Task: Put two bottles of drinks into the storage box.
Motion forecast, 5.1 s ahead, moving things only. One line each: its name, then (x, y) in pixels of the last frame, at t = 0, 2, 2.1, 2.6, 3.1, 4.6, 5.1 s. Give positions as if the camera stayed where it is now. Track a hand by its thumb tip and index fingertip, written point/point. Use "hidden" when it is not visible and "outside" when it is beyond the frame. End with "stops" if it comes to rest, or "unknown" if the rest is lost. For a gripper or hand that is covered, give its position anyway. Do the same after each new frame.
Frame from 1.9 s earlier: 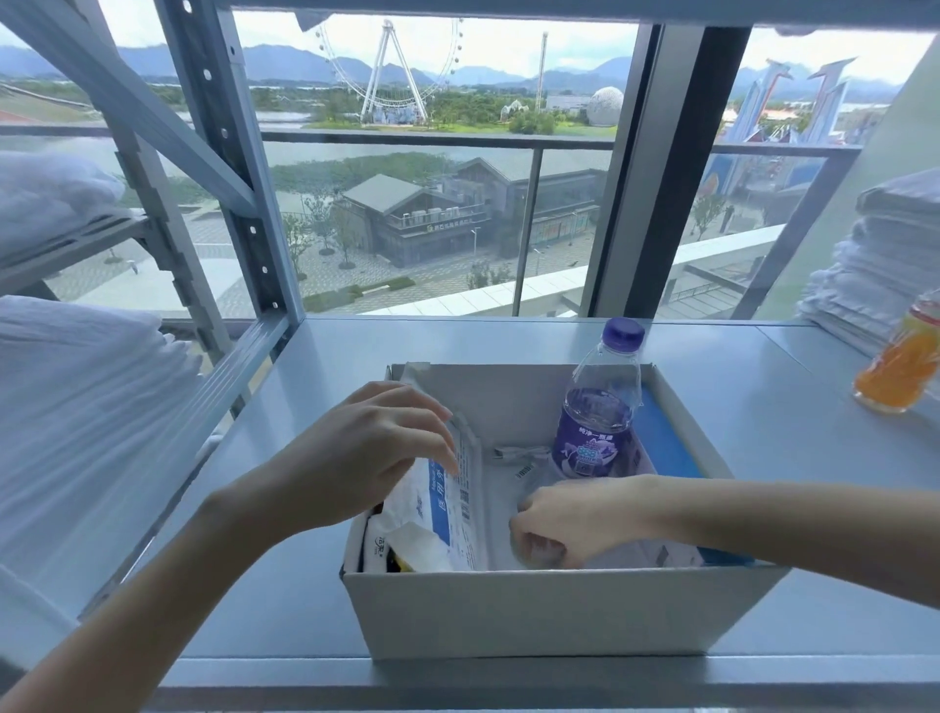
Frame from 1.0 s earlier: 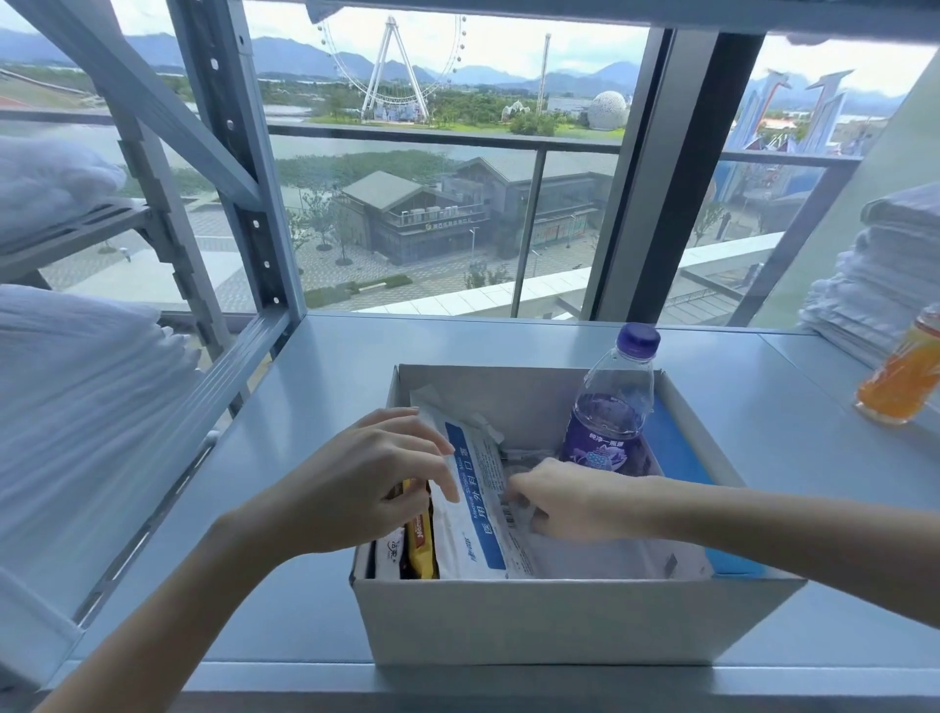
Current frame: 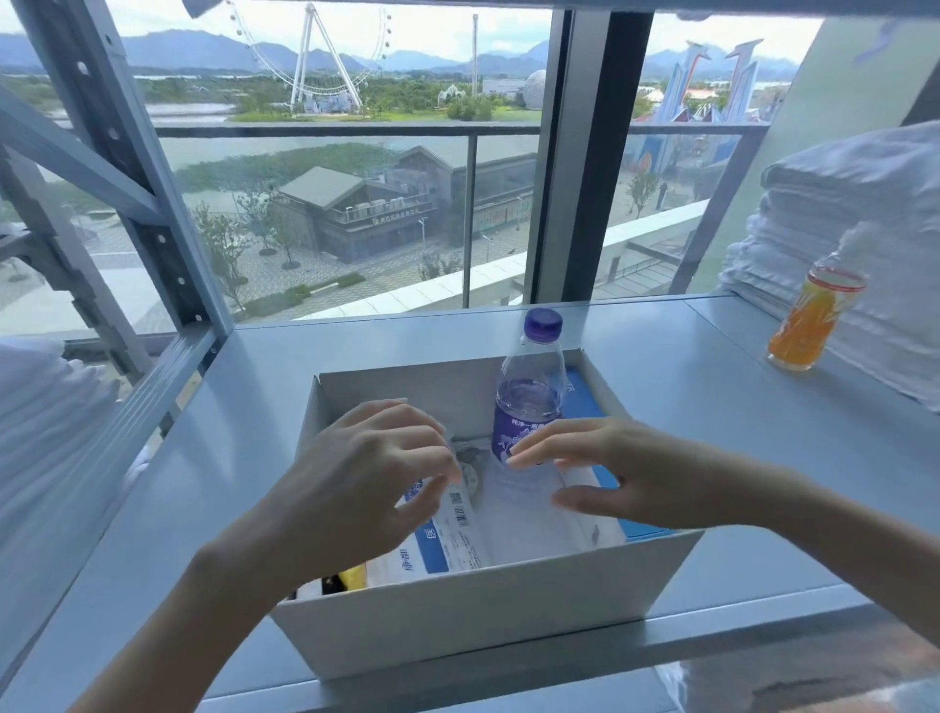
orange drink bottle: (817, 309) (823, 304) (825, 307) (825, 390) (832, 307) (550, 466) (551, 456)
left hand: (456, 475)/(457, 496) (802, 444)/(772, 427) (795, 444)/(773, 423) (871, 454)/(804, 414) (935, 394)/(827, 325) (468, 519)/(498, 475) unknown
right hand: (542, 492)/(502, 458) (829, 287)/(852, 264) (834, 302)/(855, 270) (891, 383)/(864, 347) outside/(877, 206) (574, 436)/(558, 375) unknown

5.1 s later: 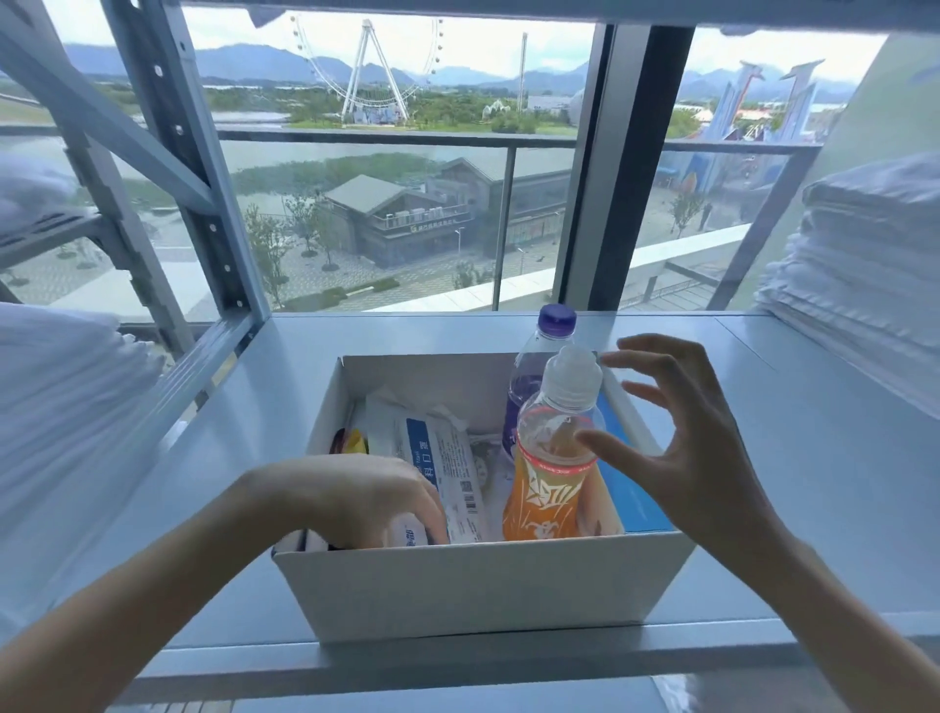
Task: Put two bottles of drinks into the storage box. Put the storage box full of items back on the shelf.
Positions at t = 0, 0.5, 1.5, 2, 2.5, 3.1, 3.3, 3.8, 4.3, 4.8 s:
white cardboard storage box: (482, 503) (482, 503) (487, 505) (496, 545) (550, 599) (597, 630) (610, 637) (571, 630) (574, 621) (574, 621)

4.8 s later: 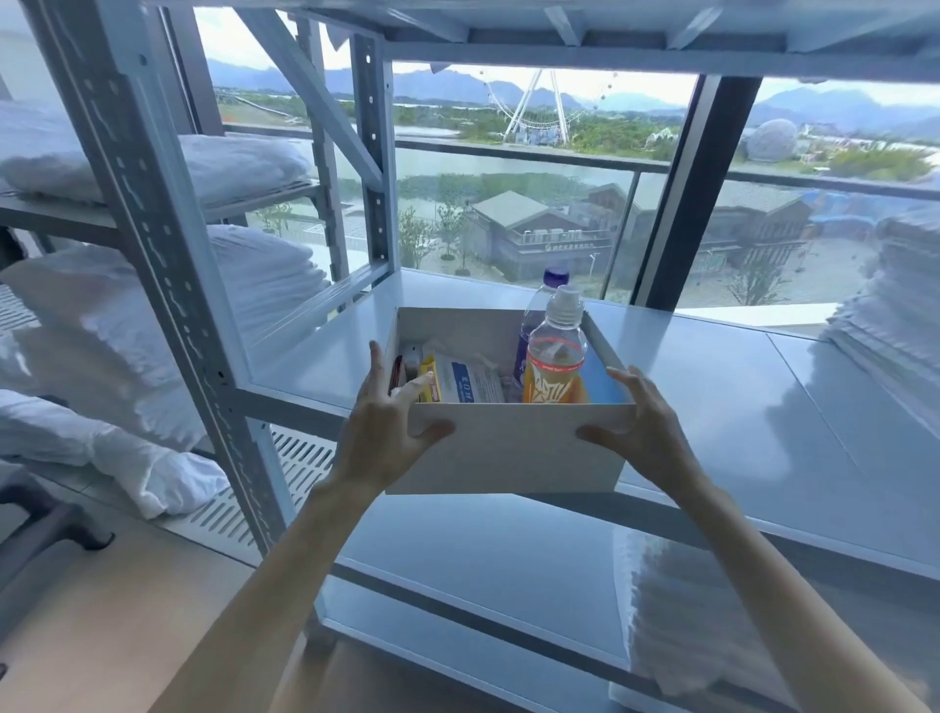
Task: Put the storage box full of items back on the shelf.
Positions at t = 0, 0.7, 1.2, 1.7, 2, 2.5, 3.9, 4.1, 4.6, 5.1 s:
white cardboard storage box: (502, 400) (502, 400) (497, 401) (498, 398) (502, 397) (503, 394) (498, 400) (500, 392) (430, 371) (180, 559)
left hand: (453, 424)/(428, 369) (451, 448)/(433, 403) (433, 446)/(426, 405) (450, 429)/(431, 388) (462, 443)/(405, 379) (458, 408)/(381, 359) (423, 471)/(428, 416) (421, 458)/(425, 405) (344, 452)/(343, 403) outside/(45, 701)
right hand: (574, 436)/(604, 371) (570, 457)/(588, 396) (577, 443)/(598, 404) (580, 437)/(599, 393) (561, 450)/(609, 383) (566, 420)/(626, 369) (581, 468)/(592, 409) (583, 453)/(594, 396) (527, 418)/(530, 367) (347, 526)/(320, 470)

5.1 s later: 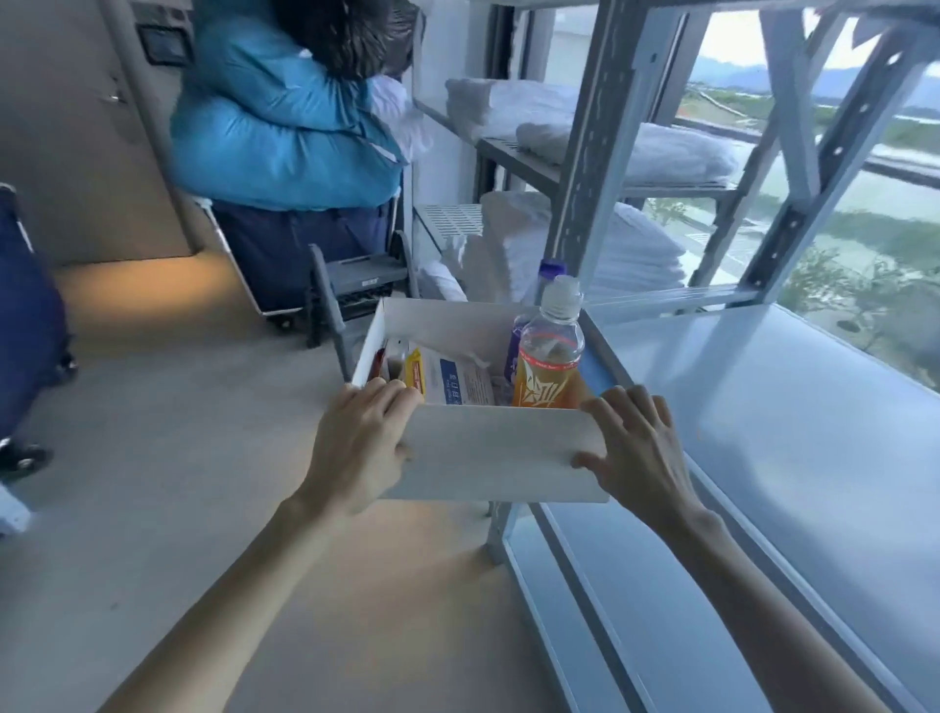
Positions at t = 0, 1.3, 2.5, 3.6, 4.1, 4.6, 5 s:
white cardboard storage box: (482, 400) outside outside outside outside outside outside
left hand: (396, 462)/(405, 415) outside outside outside outside outside outside
right hand: (577, 468)/(588, 411) outside outside outside outside outside outside

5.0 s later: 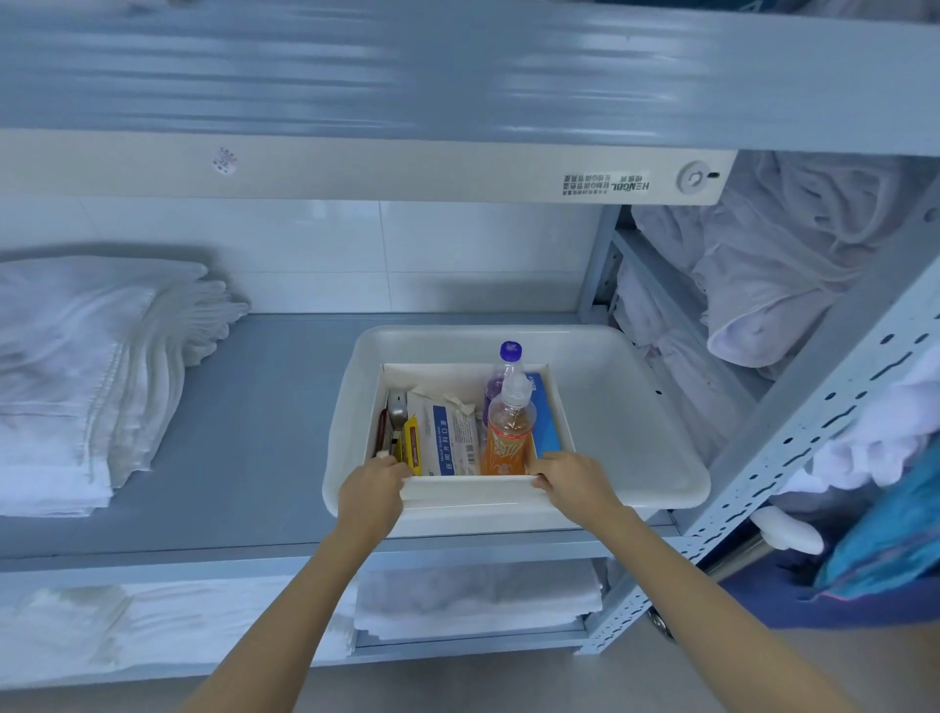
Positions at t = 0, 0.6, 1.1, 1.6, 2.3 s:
left hand: (387, 480)/(406, 478) (438, 514)/(417, 493) (433, 528)/(421, 484) (437, 535)/(433, 511) (434, 513)/(427, 482)
right hand: (534, 469)/(530, 466) (522, 499)/(532, 478) (546, 515)/(549, 466) (601, 506)/(616, 493) (596, 526)/(608, 468)

